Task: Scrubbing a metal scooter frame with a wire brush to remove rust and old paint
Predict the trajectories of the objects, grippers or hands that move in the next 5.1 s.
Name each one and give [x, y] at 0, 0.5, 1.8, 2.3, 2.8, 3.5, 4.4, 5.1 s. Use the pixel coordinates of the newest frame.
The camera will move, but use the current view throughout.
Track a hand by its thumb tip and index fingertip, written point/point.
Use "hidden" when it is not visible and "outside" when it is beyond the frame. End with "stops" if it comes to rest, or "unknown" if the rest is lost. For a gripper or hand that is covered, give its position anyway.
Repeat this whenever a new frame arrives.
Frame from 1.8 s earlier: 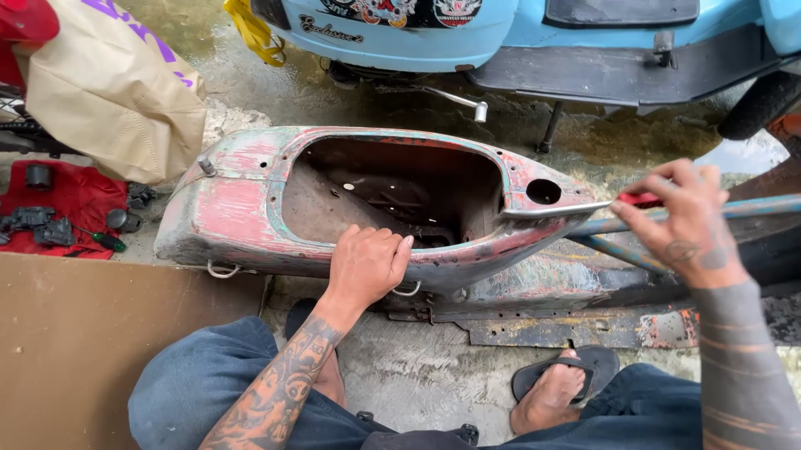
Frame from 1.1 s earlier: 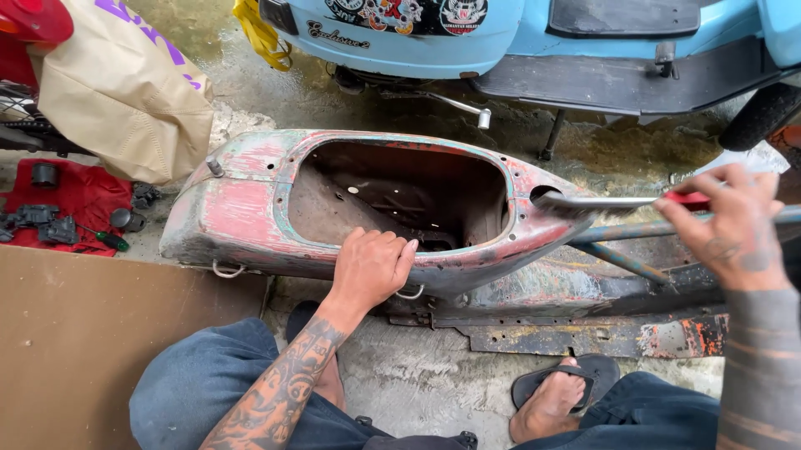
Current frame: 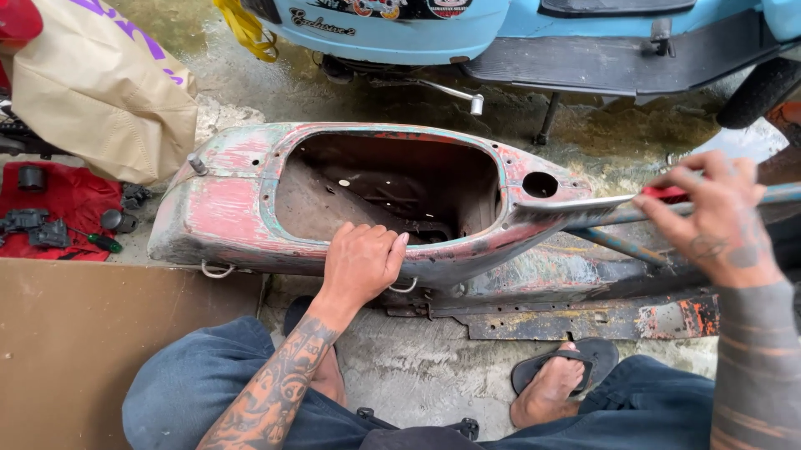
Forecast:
red-handled wire brush: [613, 200] [635, 191] [642, 180] [644, 182] [625, 194] [657, 179] [661, 185] [624, 199]
right hand: [639, 204]/[653, 194] [653, 198]/[670, 188] [664, 186]/[681, 177] [668, 188]/[684, 180] [642, 199]/[662, 194] [678, 184]/[702, 177] [682, 185]/[705, 179] [639, 206]/[657, 197]

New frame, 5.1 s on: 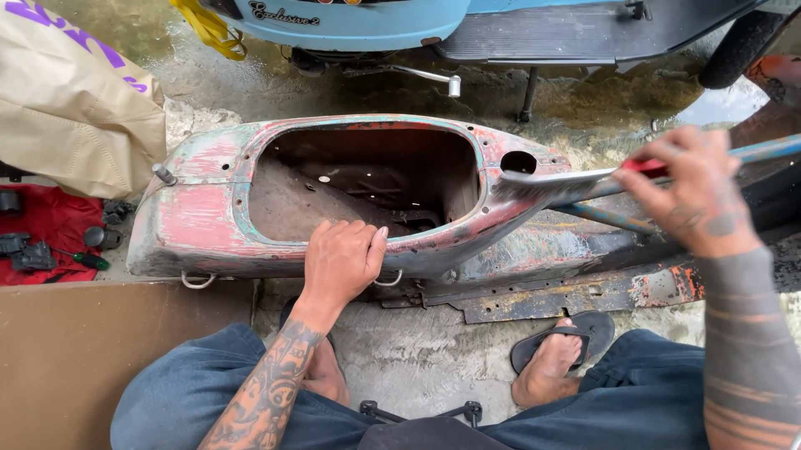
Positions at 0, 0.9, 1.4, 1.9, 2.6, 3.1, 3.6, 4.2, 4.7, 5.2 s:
red-handled wire brush: [601, 174] [605, 160] [622, 160] [728, 170] [596, 192] [573, 208] [565, 221] [509, 298] [475, 320] [557, 217]
left hand: [382, 229]/[365, 253] [382, 229]/[367, 253] [384, 229]/[367, 253] [389, 227]/[372, 254] [413, 220]/[394, 244] [419, 223]/[398, 244] [426, 224]/[406, 242] [426, 228]/[404, 246] [421, 217]/[397, 247] [426, 225]/[402, 250]
right hand: [616, 179]/[633, 168] [623, 163]/[640, 154] [640, 166]/[655, 159] [747, 178]/[778, 178] [598, 214]/[596, 223] [554, 242]/[557, 249] [548, 251]/[550, 255] [492, 318]/[490, 320] [467, 342]/[461, 347] [534, 235]/[526, 242]

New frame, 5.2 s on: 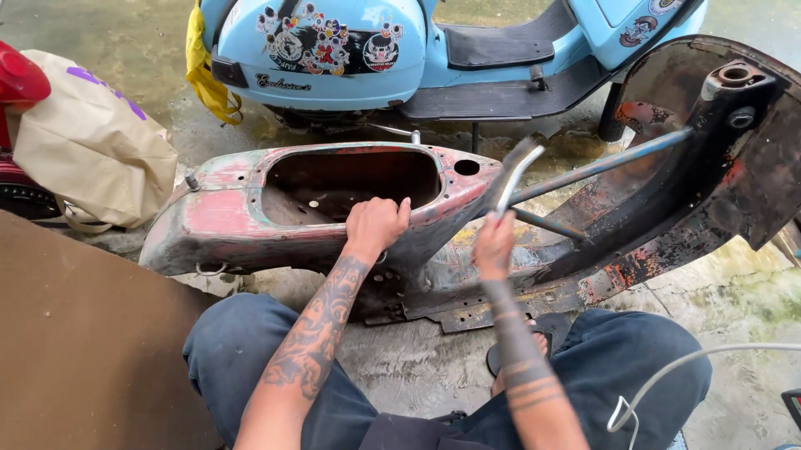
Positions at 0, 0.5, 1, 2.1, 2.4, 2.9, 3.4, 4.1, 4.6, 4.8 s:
red-handled wire brush: [504, 200] [496, 221] [471, 250] [547, 144] [503, 142] [495, 135] stops
left hand: [409, 203]/[390, 230] [408, 199]/[389, 230] [410, 201]/[391, 229] [412, 206]/[392, 228] [414, 204]/[391, 228] [411, 201]/[391, 231] [415, 203]/[394, 233] [419, 231]/[402, 234] stops
right hand: [490, 215]/[485, 223] [484, 229]/[479, 237] [448, 260]/[448, 267] [560, 151]/[555, 150] [503, 141]/[510, 148] [487, 141]/[505, 142] stops

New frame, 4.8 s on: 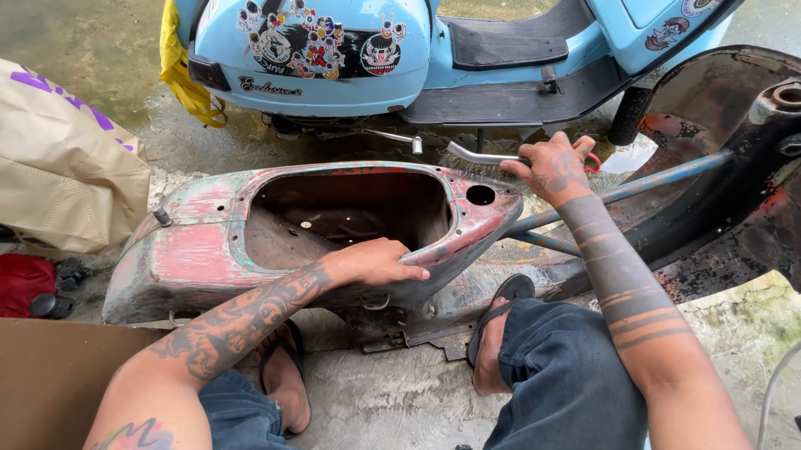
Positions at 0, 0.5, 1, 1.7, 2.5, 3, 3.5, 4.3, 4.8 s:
red-handled wire brush: [513, 159] [506, 159] [506, 164] [508, 161] [510, 160] [512, 162] [512, 162] [536, 160] [524, 159]
right hand: [503, 165]/[525, 165] [495, 166]/[518, 164] [493, 169]/[515, 173] [494, 168]/[518, 170] [496, 167]/[519, 166] [494, 165]/[517, 168] [498, 168]/[519, 166] [524, 167]/[545, 168] [513, 167]/[533, 165]

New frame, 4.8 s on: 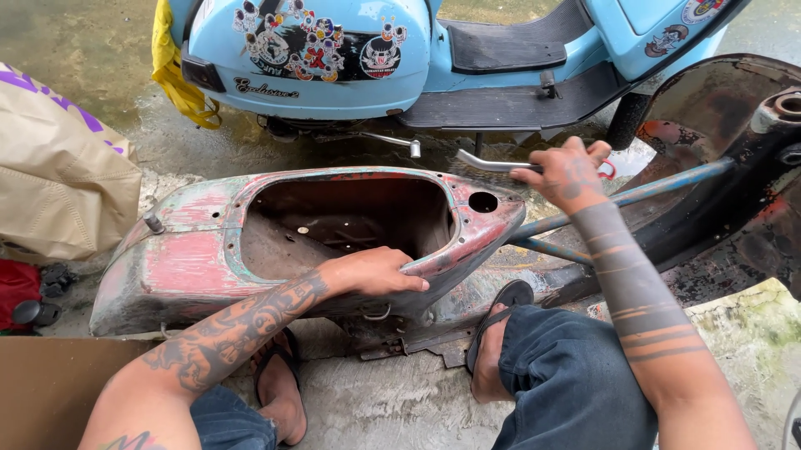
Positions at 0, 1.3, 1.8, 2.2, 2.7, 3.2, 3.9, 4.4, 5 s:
red-handled wire brush: [526, 166] [491, 194] [499, 190] [512, 198] [511, 192] [511, 191] stops
left hand: [427, 288]/[415, 280] [314, 388]/[319, 358] [299, 376]/[297, 364] [302, 365]/[300, 375] [295, 362]/[291, 356] [297, 366]/[289, 356] [294, 365]/[290, 369] stops
right hand: [515, 174]/[534, 172] [476, 204]/[507, 208] [484, 198]/[511, 203] [499, 205]/[522, 212] [499, 201]/[517, 194] [499, 200]/[518, 193] [502, 196]/[523, 200] stops

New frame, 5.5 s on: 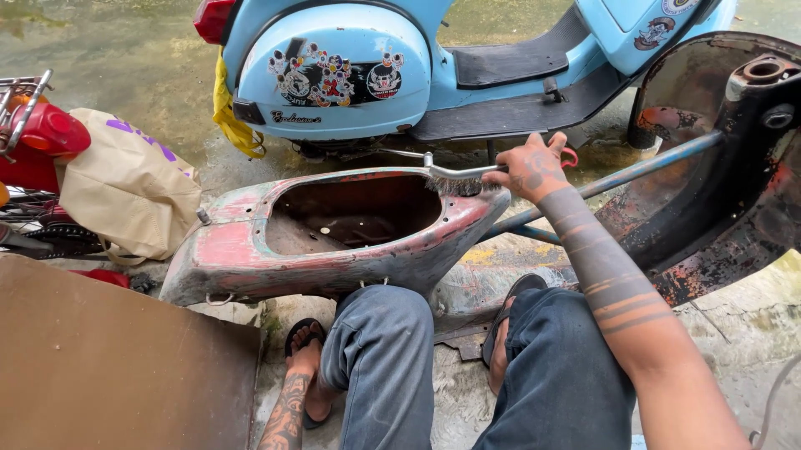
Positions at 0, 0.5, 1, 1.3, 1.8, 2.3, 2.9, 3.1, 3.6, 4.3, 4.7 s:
red-handled wire brush: [494, 169] [488, 170] [476, 182] [487, 187] [509, 179] [507, 173] [525, 188] [540, 179] [535, 167] [485, 160] [476, 151]
left hand: [325, 348]/[320, 353] [328, 348]/[319, 348] [322, 347]/[323, 347] [313, 383]/[310, 370] unknown
right hand: [484, 175]/[503, 178] [477, 177]/[500, 179] [467, 191]/[487, 183] [477, 195]/[496, 188] [500, 187]/[519, 183] [493, 186]/[518, 183] [511, 192]/[530, 195] [528, 185]/[547, 190] [522, 171]/[540, 172] [472, 167]/[493, 168] [472, 158]/[486, 152]

